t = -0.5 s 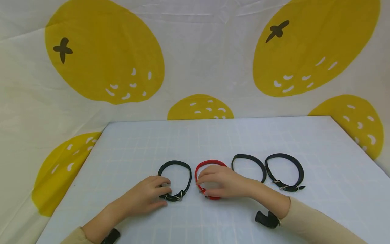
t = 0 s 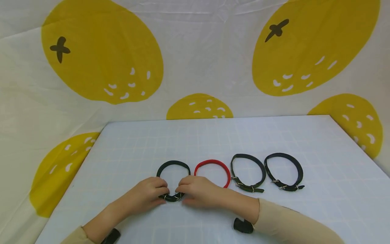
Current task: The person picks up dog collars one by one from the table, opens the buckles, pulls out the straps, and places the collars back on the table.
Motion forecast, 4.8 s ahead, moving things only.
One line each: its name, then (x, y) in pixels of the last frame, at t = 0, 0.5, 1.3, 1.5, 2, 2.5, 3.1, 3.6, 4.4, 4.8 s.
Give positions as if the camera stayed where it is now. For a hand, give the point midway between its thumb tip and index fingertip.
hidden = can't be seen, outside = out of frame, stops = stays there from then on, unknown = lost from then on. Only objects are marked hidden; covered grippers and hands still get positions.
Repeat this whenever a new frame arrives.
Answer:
black dog collar: (174, 163) (174, 163) (180, 162) (181, 171) (185, 186) (187, 181) (187, 180) (187, 181) (189, 186) (189, 184)
left hand: (165, 200) (168, 198) (175, 188) (179, 180) (186, 175) (192, 174) (190, 167) (189, 167) (181, 160) (183, 161)
right hand: (179, 200) (177, 202) (180, 188) (183, 181) (190, 175) (191, 172) (195, 165) (199, 159) (208, 165) (205, 165)

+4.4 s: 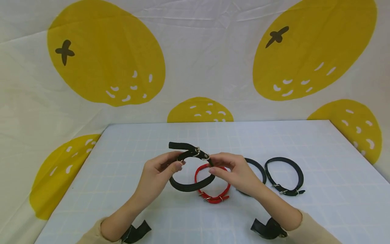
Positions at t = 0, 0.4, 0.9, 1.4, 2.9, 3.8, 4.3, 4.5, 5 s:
black dog collar: (190, 188) (190, 186) (190, 186) (190, 183) (190, 178) (192, 183) (193, 184) (194, 185) (195, 190)

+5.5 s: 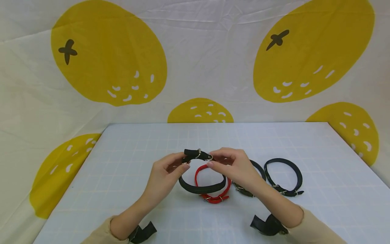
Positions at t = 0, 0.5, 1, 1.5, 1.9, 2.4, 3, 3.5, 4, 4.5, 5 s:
black dog collar: (201, 190) (202, 188) (202, 180) (204, 164) (213, 143) (215, 127) stops
left hand: (188, 162) (184, 159) (176, 152) (162, 142) (163, 127) (159, 120) (165, 122) (168, 121) (166, 124) (159, 121) (194, 155)
right hand: (207, 163) (211, 162) (220, 156) (239, 134) (258, 116) (262, 111) (257, 115) (255, 118) (257, 120) (273, 112) (248, 127)

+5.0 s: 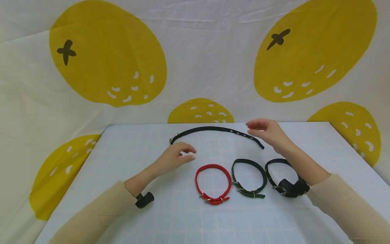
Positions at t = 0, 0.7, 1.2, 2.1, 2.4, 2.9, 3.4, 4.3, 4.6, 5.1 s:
red dog collar: (213, 166) (213, 166) (213, 167) (215, 166) (216, 172) (214, 178) (214, 178) (216, 182) (217, 183) (216, 186)
left hand: (194, 156) (215, 206) (215, 207) (214, 188) (212, 179) (211, 170) (211, 171) (209, 170) (209, 169) (205, 162)
right hand: (248, 128) (223, 190) (220, 204) (219, 187) (218, 177) (217, 170) (212, 171) (217, 169) (218, 167) (218, 165)

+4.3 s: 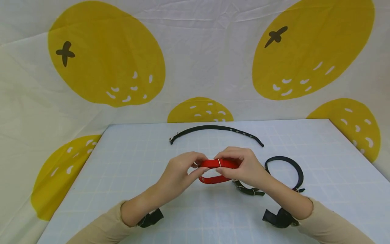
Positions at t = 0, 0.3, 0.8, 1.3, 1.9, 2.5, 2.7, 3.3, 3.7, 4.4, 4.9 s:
left hand: (208, 169) (208, 167) (203, 161) (203, 158) (197, 159) stops
right hand: (216, 167) (217, 166) (217, 163) (218, 164) (227, 151) (222, 158) (221, 159) (222, 157) (224, 157) (229, 154) (231, 155)

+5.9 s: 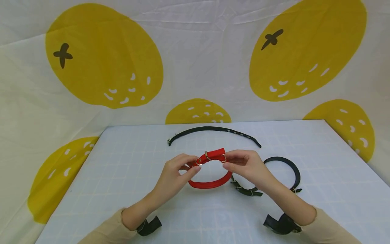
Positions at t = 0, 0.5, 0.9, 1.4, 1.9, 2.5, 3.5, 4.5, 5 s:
red dog collar: (211, 185) (212, 192) (213, 190) (213, 194) (214, 189) (215, 182) (215, 142) stops
left hand: (200, 166) (203, 170) (204, 172) (203, 171) (197, 166) (185, 158) (172, 137) (165, 143) (165, 142)
right hand: (223, 162) (218, 166) (220, 165) (224, 162) (232, 155) (244, 145) (267, 125) (263, 134) (263, 137)

